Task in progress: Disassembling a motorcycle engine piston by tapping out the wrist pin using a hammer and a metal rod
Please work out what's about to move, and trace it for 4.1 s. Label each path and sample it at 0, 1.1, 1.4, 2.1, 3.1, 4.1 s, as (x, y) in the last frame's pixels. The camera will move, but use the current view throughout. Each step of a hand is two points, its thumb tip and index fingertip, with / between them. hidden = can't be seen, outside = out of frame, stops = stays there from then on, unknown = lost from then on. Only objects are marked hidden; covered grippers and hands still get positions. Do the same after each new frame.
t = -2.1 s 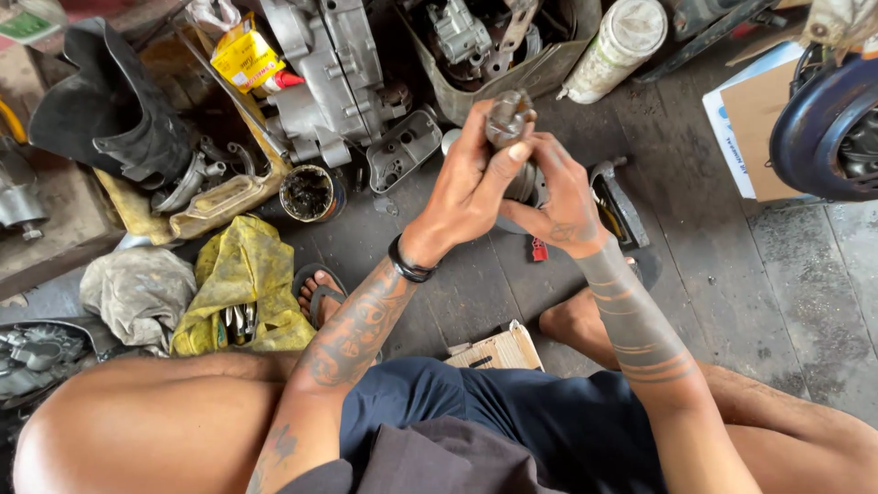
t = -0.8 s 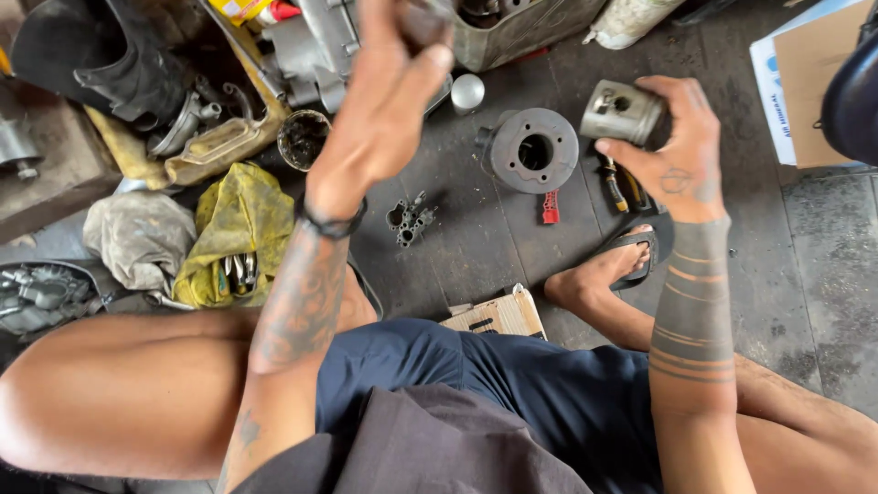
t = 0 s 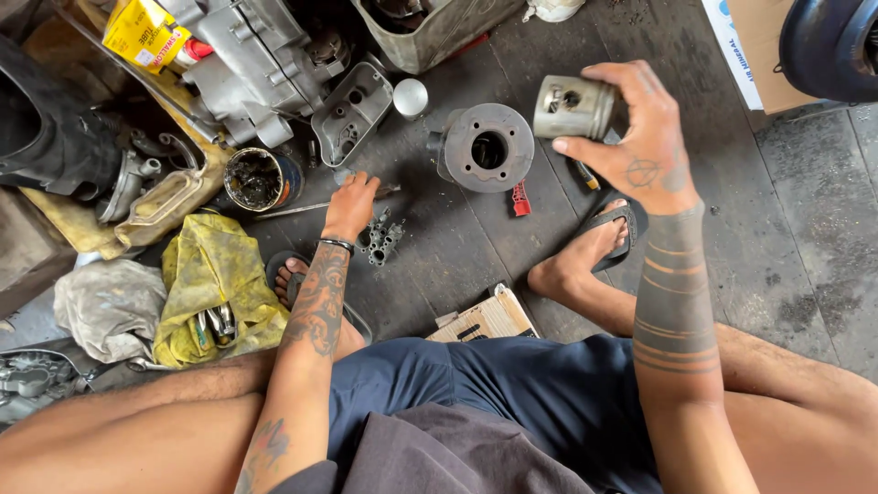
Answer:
silver metal piston: (576, 108) (369, 234) (295, 229) (279, 239) (309, 196) (248, 224)
long metal rod: (324, 204) (335, 188) stops
grey finned cylinder block: (486, 147) (477, 146) (476, 146) (495, 129) (527, 122) (504, 113)
left hand: (364, 198)/(371, 186) (370, 284)/(339, 192) (302, 287)/(268, 184) (292, 294)/(242, 193) (232, 201)/(331, 206) (203, 239)/(258, 223)
right hand: (561, 146)/(585, 76) (427, 292)/(398, 117) (462, 173)/(495, 89) (504, 153)/(514, 83) (506, 112)/(582, 77) (493, 144)/(532, 55)

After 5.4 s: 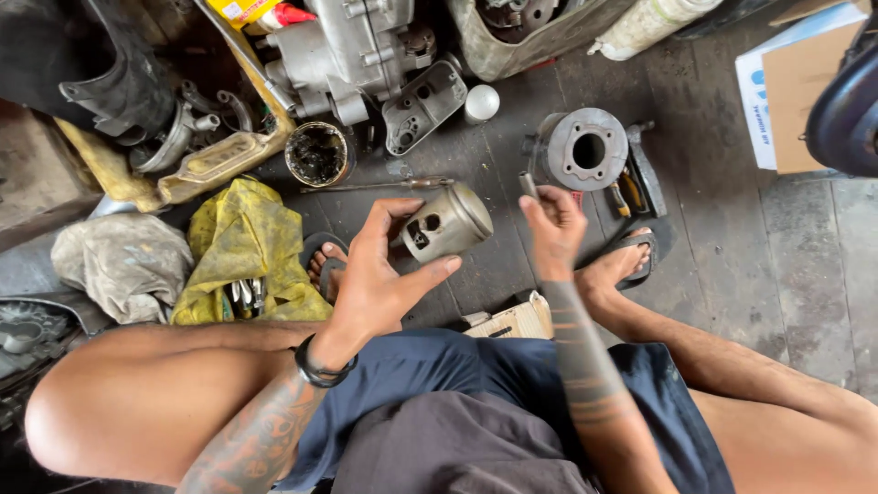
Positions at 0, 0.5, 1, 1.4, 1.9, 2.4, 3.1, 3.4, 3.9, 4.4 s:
silver metal piston: (446, 224) (564, 262) (626, 281) (611, 242) (552, 154) (535, 146) (534, 133) (537, 116) (555, 126) (561, 145)
grey finned cylinder block: (583, 150) (583, 150) (583, 150) (583, 150) (600, 160) (588, 149) (547, 189) stops
steel wrist pin: (530, 189) (661, 308) (654, 309) (647, 254) (556, 149) (537, 143) (553, 94) (578, 112) (596, 108) (607, 129)
claw hammer with black handle: (645, 172) (645, 172) (645, 172) (645, 172) (645, 172) (645, 172) (622, 158) (691, 116) (740, 143) (725, 156)
left hand: (455, 264)/(422, 212) (543, 299)/(556, 236) (599, 309)/(629, 261) (594, 268)/(617, 218) (541, 184)/(543, 128) (525, 174)/(525, 122) (526, 153)/(519, 77) (519, 113)/(539, 88) (529, 105)/(562, 106) (536, 129)/(572, 112)
right hand: (523, 200)/(535, 193) (669, 303)/(680, 303) (658, 332)/(672, 309) (648, 274)/(652, 229) (575, 212)/(617, 120) (552, 205)/(595, 116) (619, 181)/(639, 167) (678, 147)/(682, 140) (720, 216)/(756, 145) (729, 219)/(772, 161)

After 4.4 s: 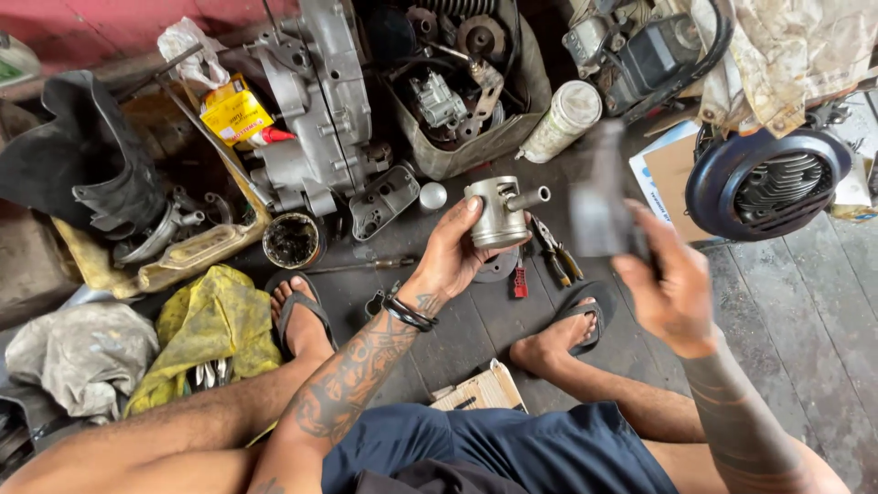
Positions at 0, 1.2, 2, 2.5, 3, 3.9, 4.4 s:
silver metal piston: (497, 213) (488, 210) (469, 207) (454, 197) (442, 186) (456, 199) (448, 212)
steel wrist pin: (528, 199) (525, 207) (506, 207) (486, 194) (477, 186) (475, 205) (464, 217)
claw hammer with black handle: (612, 213) (718, 216) (653, 212) (568, 233) (670, 227) (579, 260) (577, 279)
left hand: (474, 202)/(502, 189) (478, 206)/(486, 184) (468, 199)/(470, 172) (437, 183)/(446, 158) (434, 190)/(443, 162) (424, 172)/(460, 162) (425, 177)/(460, 175)
right hand: (625, 258)/(640, 213) (670, 269)/(698, 227) (628, 267)/(635, 217) (567, 271)/(568, 263) (596, 279)/(600, 255) (558, 311)/(560, 309) (540, 306)/(547, 283)

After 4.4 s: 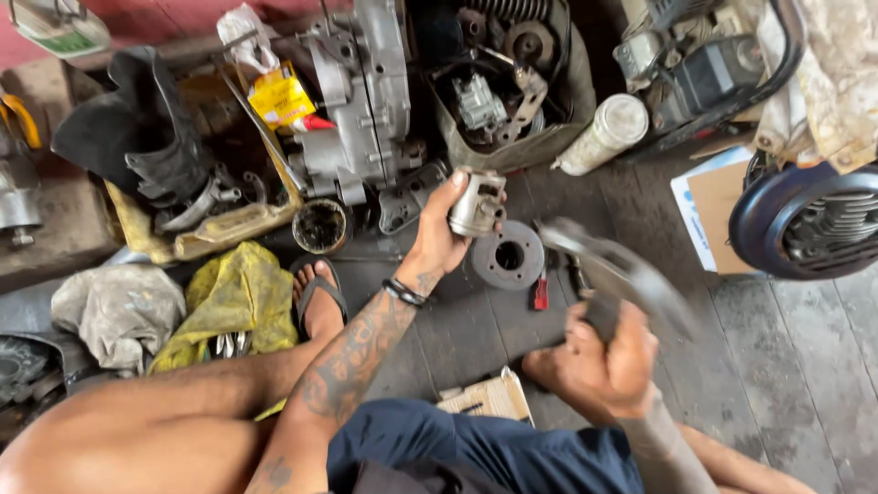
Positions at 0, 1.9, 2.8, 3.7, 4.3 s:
steel wrist pin: (492, 210) (485, 190) hidden (493, 207) hidden
claw hammer with black handle: (605, 285) (629, 301) (552, 263) (603, 292) (555, 268)
left hand: (459, 165)/(494, 168) (464, 168)/(483, 172) (486, 176)/(497, 174) (478, 177)/(493, 181) (479, 187)/(491, 190)
right hand: (562, 309)/(572, 286) (557, 327)/(568, 332) (531, 324)/(544, 315) (551, 327)/(554, 319) (531, 325)/(548, 309)

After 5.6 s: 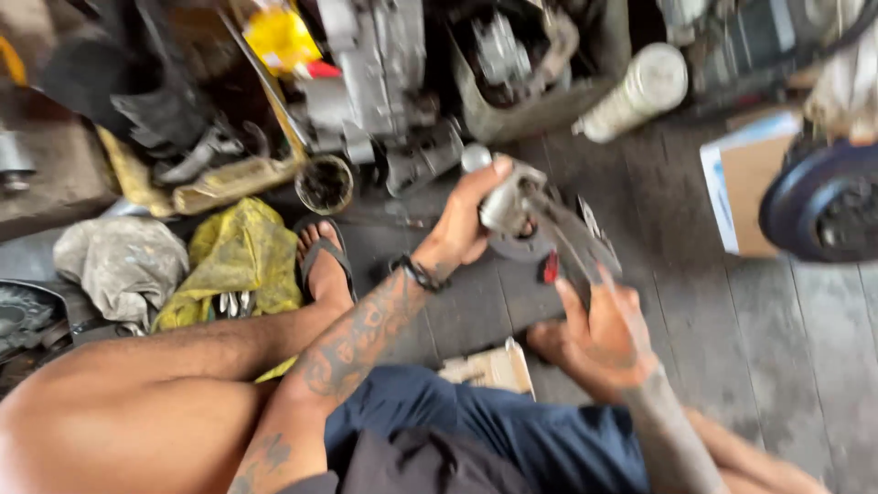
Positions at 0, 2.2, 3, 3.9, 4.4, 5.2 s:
silver metal piston: (510, 199) (591, 216) (619, 262) (545, 226) stops
claw hammer with black handle: (573, 250) (708, 284) (708, 284) (708, 284) (684, 251) (676, 255)
left hand: (509, 156)/(524, 163) (544, 249)/(568, 193) (566, 282)/(603, 233) (523, 247)/(536, 208) (475, 228)/(465, 186) (402, 227)/(405, 215)

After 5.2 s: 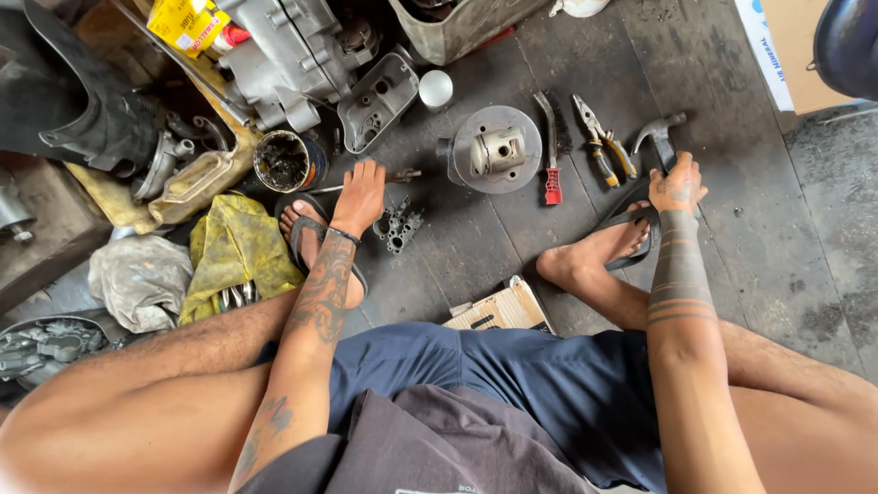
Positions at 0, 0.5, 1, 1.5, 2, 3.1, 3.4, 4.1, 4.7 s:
long metal rod: (361, 182) (404, 135) hidden hidden hidden hidden hidden hidden (485, 300)
claw hammer with black handle: (664, 148) (666, 154) (674, 158) (672, 152) (679, 150) (650, 314) (606, 279) (634, 298) (593, 331)
left hand: (378, 185)/(379, 171) (381, 140)/(382, 109) (514, 138)/(522, 104) (529, 150)/(543, 115) (533, 158)/(547, 128) (538, 183)/(558, 140) (540, 183)/(561, 142) stops
right hand: (654, 172)/(678, 157) (654, 173)/(676, 160) (662, 173)/(681, 161) (661, 169)/(681, 157) (665, 168)/(685, 155) (691, 230)/(681, 176) (677, 215)/(672, 160) (678, 225)/(684, 173) (673, 234)/(686, 191)

